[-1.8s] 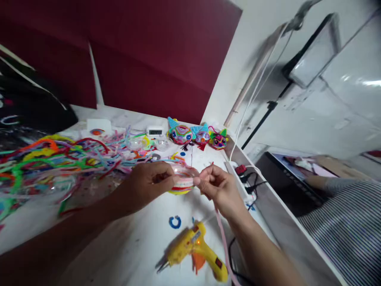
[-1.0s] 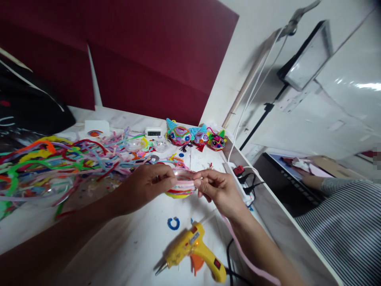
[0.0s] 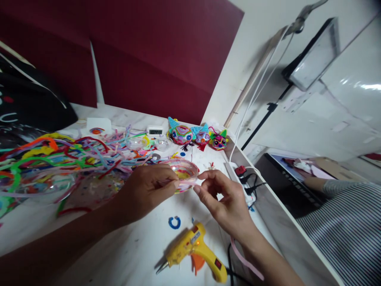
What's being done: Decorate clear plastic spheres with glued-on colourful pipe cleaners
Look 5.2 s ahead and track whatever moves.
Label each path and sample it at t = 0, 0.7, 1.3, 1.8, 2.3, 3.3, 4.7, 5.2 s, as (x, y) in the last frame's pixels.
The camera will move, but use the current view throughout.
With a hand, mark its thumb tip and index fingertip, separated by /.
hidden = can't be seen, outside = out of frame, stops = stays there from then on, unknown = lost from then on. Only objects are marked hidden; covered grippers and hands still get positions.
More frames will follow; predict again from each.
clear plastic half-sphere wrapped in pipe cleaners: (180, 174) (183, 176) (184, 175) (183, 182) (186, 183) (183, 176) (181, 160) (184, 161)
long pink pipe cleaner: (233, 242) (239, 241) (241, 241) (240, 238) (238, 239) (244, 255) (217, 181) (221, 188)
left hand: (177, 182)/(176, 192) (176, 183)/(172, 195) (175, 184)/(172, 195) (175, 185)/(170, 196) (180, 190)/(182, 195) (183, 186)/(176, 190) (177, 169)/(176, 173) (178, 171)/(177, 177)
right hand: (195, 189)/(197, 182) (203, 184)/(202, 189) (202, 186)/(200, 185) (199, 187)/(194, 184) (197, 190)/(196, 194) (197, 189)/(197, 190) (220, 197)/(216, 201) (211, 265)/(207, 256)

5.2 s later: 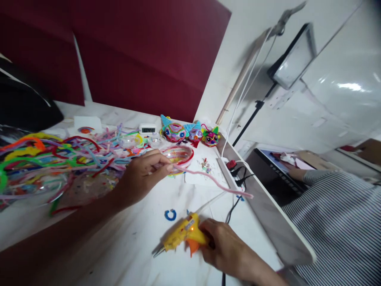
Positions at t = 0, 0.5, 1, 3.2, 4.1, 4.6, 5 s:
clear plastic half-sphere wrapped in pipe cleaners: (177, 156) (170, 140) (167, 143) (171, 155) (170, 157) stops
long pink pipe cleaner: (211, 179) (213, 172) (218, 178) (193, 201) (195, 204) (194, 200) (174, 174)
yellow hot glue gun: (186, 231) (200, 194) (222, 184) (208, 199) (207, 200) stops
left hand: (171, 165)/(170, 171) (163, 153)/(166, 159) (162, 159)/(166, 164) (167, 168)/(169, 175) stops
right hand: (204, 249)/(200, 242) (211, 215)/(207, 197) (214, 195)/(217, 191) (209, 209)/(206, 196) (211, 210)/(210, 195) (208, 210)/(207, 198) (212, 211)/(209, 198)

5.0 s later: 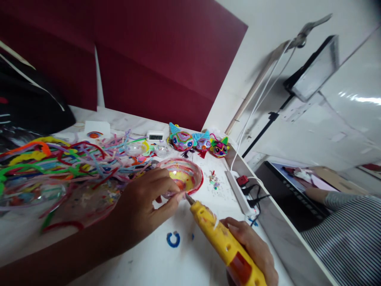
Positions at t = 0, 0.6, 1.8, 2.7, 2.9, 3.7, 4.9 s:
clear plastic half-sphere wrapped in pipe cleaners: (180, 176) (180, 175) (169, 161) (131, 126) (126, 123) (125, 128) (141, 139)
long pink pipe cleaner: (184, 195) (224, 214) (203, 177) (182, 138) (180, 135) (186, 144) (191, 153)
yellow hot glue gun: (223, 239) hidden (170, 267) (172, 272) stops
left hand: (177, 191)/(176, 199) (176, 187)/(174, 195) (163, 170)/(160, 176) (121, 135)/(117, 146) (114, 132)/(110, 143) (116, 140)/(109, 152) (128, 146)/(126, 158)

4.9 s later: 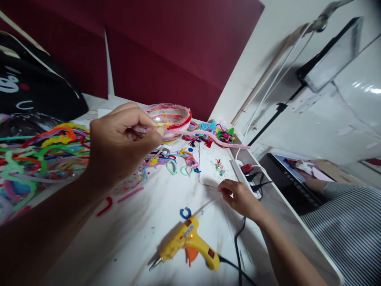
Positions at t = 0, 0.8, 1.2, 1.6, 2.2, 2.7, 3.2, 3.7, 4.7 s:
clear plastic half-sphere wrapped in pipe cleaners: (167, 122) (184, 145) (184, 147) (187, 148) (185, 146) (183, 145) (183, 149) stops
long pink pipe cleaner: (210, 135) (199, 162) (195, 165) (196, 167) (193, 172) (212, 200) (191, 168) (212, 206) (214, 203)
left hand: (155, 127)/(155, 137) (180, 155)/(178, 164) (181, 157)/(180, 166) (186, 159)/(185, 166) (185, 160)/(183, 167) (184, 164)/(184, 171) (183, 160)/(181, 167) (185, 165)/(185, 171) (185, 165)/(184, 172)
right hand: (226, 193)/(218, 194) (207, 175)/(203, 164) (200, 172)/(196, 172) (203, 170)/(199, 173) (198, 176)/(195, 180) (195, 176)/(193, 180) (200, 170)/(195, 173) (194, 177)/(197, 184) (195, 176)/(197, 181)

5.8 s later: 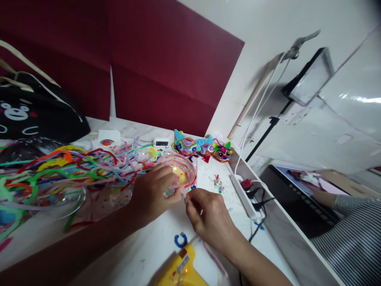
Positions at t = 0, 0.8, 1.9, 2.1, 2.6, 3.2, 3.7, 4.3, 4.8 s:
clear plastic half-sphere wrapped in pipe cleaners: (177, 172) (177, 172) (180, 174) (179, 174) (178, 178) (180, 180) (184, 177) (185, 180) (182, 174)
long pink pipe cleaner: (208, 249) (206, 247) (216, 242) (216, 247) (183, 193) (190, 192) (194, 189) (195, 189) (240, 202)
right hand: (190, 202)/(189, 211) (186, 201)/(189, 214) (190, 195)/(190, 195) (191, 196)/(189, 195) (193, 194)/(189, 194) (195, 194)/(193, 193) (203, 191)/(202, 193) (203, 191)/(202, 193) (196, 201)/(189, 205)

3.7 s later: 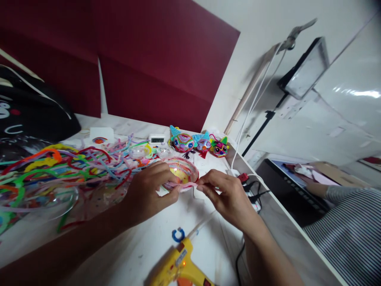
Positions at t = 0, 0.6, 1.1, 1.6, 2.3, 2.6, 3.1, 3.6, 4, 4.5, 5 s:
long pink pipe cleaner: (189, 185) (190, 185) (235, 196) (232, 213) (182, 191) (183, 187) (210, 235) (209, 247) (209, 239) (215, 236) (185, 191)
left hand: (178, 182)/(175, 189) (176, 182)/(174, 190) (174, 179)/(173, 187) (174, 180)/(172, 188) (177, 181)/(175, 188) (175, 179)/(174, 186) (176, 180)/(175, 187) (177, 181)/(175, 188) (175, 179)/(174, 187) (176, 179)/(174, 188) (174, 172)/(173, 180)
right hand: (198, 187)/(197, 188) (198, 187)/(197, 188) (191, 197)/(185, 201) (183, 198)/(181, 202) (185, 194)/(186, 207) (188, 191)/(187, 201) (191, 185)/(189, 194) (181, 196)/(187, 210) (189, 186)/(190, 198) (190, 185)/(192, 198) (193, 192)/(189, 202)

